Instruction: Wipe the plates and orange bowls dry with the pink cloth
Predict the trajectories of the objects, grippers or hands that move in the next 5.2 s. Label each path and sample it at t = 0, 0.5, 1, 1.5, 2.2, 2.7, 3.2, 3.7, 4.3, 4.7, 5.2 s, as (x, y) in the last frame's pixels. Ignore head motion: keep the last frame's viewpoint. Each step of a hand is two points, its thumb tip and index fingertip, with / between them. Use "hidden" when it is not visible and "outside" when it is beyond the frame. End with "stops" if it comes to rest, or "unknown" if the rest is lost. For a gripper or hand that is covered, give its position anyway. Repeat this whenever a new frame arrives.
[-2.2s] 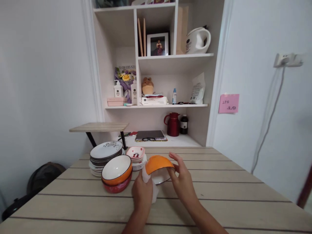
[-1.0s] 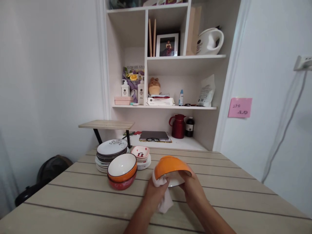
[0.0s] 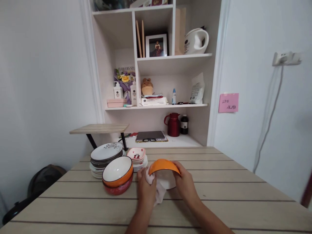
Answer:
orange bowl with white inside: (164, 173) (162, 171) (162, 169) (169, 175) (168, 177) (166, 173) (165, 171) (166, 172) (167, 171) (171, 172) (172, 171)
pale pink cloth: (156, 187) (158, 191) (158, 189) (157, 182) (158, 186) (159, 192) (158, 189) (157, 186) (163, 193) (165, 198) (166, 193)
left hand: (155, 172)/(151, 166) (153, 169)/(151, 166) (151, 173)/(150, 168) (155, 182)/(157, 174) (157, 179)/(155, 167) (159, 177)/(157, 168) unknown
right hand: (174, 173)/(169, 164) (171, 170)/(167, 164) (166, 172)/(165, 164) (179, 178)/(167, 163) (179, 176)/(168, 163) (179, 180)/(167, 162) (172, 171)/(171, 161) (176, 171)/(173, 154) (176, 170)/(170, 160) (177, 166)/(175, 164) (178, 166)/(177, 163)

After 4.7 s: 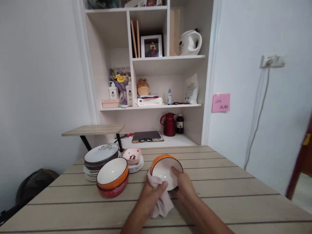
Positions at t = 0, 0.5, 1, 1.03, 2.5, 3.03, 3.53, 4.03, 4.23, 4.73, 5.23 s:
orange bowl with white inside: (167, 172) (168, 171) (171, 169) (171, 169) (159, 173) (157, 174) (161, 173) (161, 174) (161, 168) (162, 171) (161, 174)
pale pink cloth: (160, 198) (162, 193) (162, 189) (162, 189) (153, 186) (145, 179) (149, 178) (165, 197) (160, 188) (149, 179) (148, 179)
left hand: (166, 181)/(160, 169) (158, 179)/(144, 164) (154, 178)/(148, 172) (154, 178)/(148, 171) (150, 174)/(145, 165) (140, 183)/(141, 166) (146, 181)/(146, 166) (157, 173)/(160, 169) (155, 172)/(154, 167) (147, 181)/(147, 170) (149, 178)/(147, 169)
right hand: (172, 166)/(171, 164) (174, 166)/(172, 163) (176, 165)/(175, 160) (176, 165)/(175, 160) (168, 171)/(166, 162) (166, 174)/(164, 157) (170, 179)/(161, 162) (167, 172)/(166, 159) (167, 167)/(164, 158) (170, 170)/(169, 153) (172, 176)/(163, 162)

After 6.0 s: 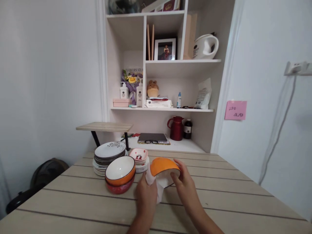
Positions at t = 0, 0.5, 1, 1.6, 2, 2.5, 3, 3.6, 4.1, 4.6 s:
orange bowl with white inside: (165, 171) (172, 177) (169, 176) (172, 175) (169, 176) (167, 171) (168, 172) (171, 174) (170, 172) (173, 173)
pale pink cloth: (156, 185) (159, 181) (159, 189) (161, 180) (162, 184) (163, 188) (157, 184) (157, 179) (164, 193) (164, 189)
left hand: (152, 177)/(152, 171) (157, 185)/(159, 176) (158, 175)/(158, 173) (158, 183)/(159, 175) unknown
right hand: (174, 173)/(175, 161) (181, 180)/(171, 165) (174, 175)/(170, 165) (181, 179)/(171, 162) (178, 175)/(172, 163) (174, 170)/(170, 166) (175, 173)/(175, 160) (180, 178)/(172, 163) (177, 170)/(173, 164) (179, 172)/(176, 169)

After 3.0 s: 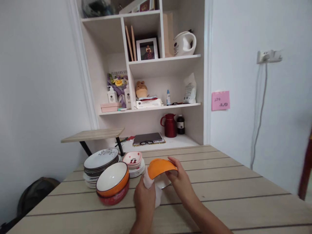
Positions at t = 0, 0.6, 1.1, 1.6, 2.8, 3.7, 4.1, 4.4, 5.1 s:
pale pink cloth: (153, 187) (153, 181) (161, 195) (161, 190) (159, 195) (160, 195) (156, 190) (156, 188) (158, 196)
left hand: (150, 180)/(148, 173) (148, 185)/(150, 177) (156, 176)/(154, 170) (162, 178)/(147, 166) (149, 172)/(150, 169) (150, 175)/(150, 174) (150, 187)/(149, 172) (151, 183)/(151, 171) (151, 176)/(153, 178)
right hand: (169, 172)/(169, 158) (175, 176)/(165, 163) (170, 169)/(166, 163) (173, 171)/(170, 168) (171, 175)/(167, 165) (169, 174)/(164, 165) (173, 178)/(162, 164) (174, 179)/(163, 163) (164, 174)/(162, 173)

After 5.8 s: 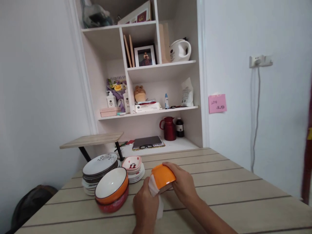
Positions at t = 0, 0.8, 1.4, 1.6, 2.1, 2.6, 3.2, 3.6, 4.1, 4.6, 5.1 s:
orange bowl with white inside: (163, 177) (160, 176) (155, 177) (157, 176) (163, 182) (161, 178) (161, 180) (166, 182) (163, 180) (164, 180) (163, 183)
pale pink cloth: (156, 192) (160, 201) (154, 201) (154, 196) (154, 195) (161, 205) (156, 200) (156, 193) (158, 201) (160, 204) (157, 200)
left hand: (152, 191)/(151, 178) (151, 176)/(150, 173) (144, 183)/(147, 186) (148, 186)/(147, 181) (150, 186)/(149, 181) (154, 179)/(154, 176) (150, 187)/(150, 181) (152, 189)/(153, 182) (153, 178)/(154, 179) (158, 179)/(142, 170) (150, 179)/(147, 176)
right hand: (173, 178)/(162, 165) (168, 170)/(163, 167) (168, 172)/(165, 159) (170, 177)/(161, 162) (173, 178)/(162, 168) (168, 172)/(164, 166) (170, 175)/(167, 158) (175, 179)/(163, 167) (169, 171)/(164, 167) (170, 175)/(166, 171) (171, 176)/(165, 169)

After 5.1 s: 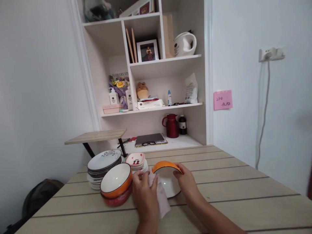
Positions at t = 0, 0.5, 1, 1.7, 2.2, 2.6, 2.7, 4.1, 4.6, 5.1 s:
orange bowl with white inside: (167, 179) (160, 177) (162, 175) (165, 175) (167, 178) (164, 175) (164, 174) (165, 177) (162, 176) (165, 176)
pale pink cloth: (161, 196) (162, 205) (162, 204) (164, 203) (164, 203) (166, 204) (166, 205) (163, 203) stops
right hand: (175, 172)/(169, 166) (174, 180)/(164, 164) (171, 176)/(167, 166) (177, 175)/(168, 156) (177, 179)/(164, 165) (175, 176)/(167, 162) (173, 175)/(167, 162) (176, 178)/(164, 164) (169, 173)/(165, 164) (174, 173)/(169, 157)

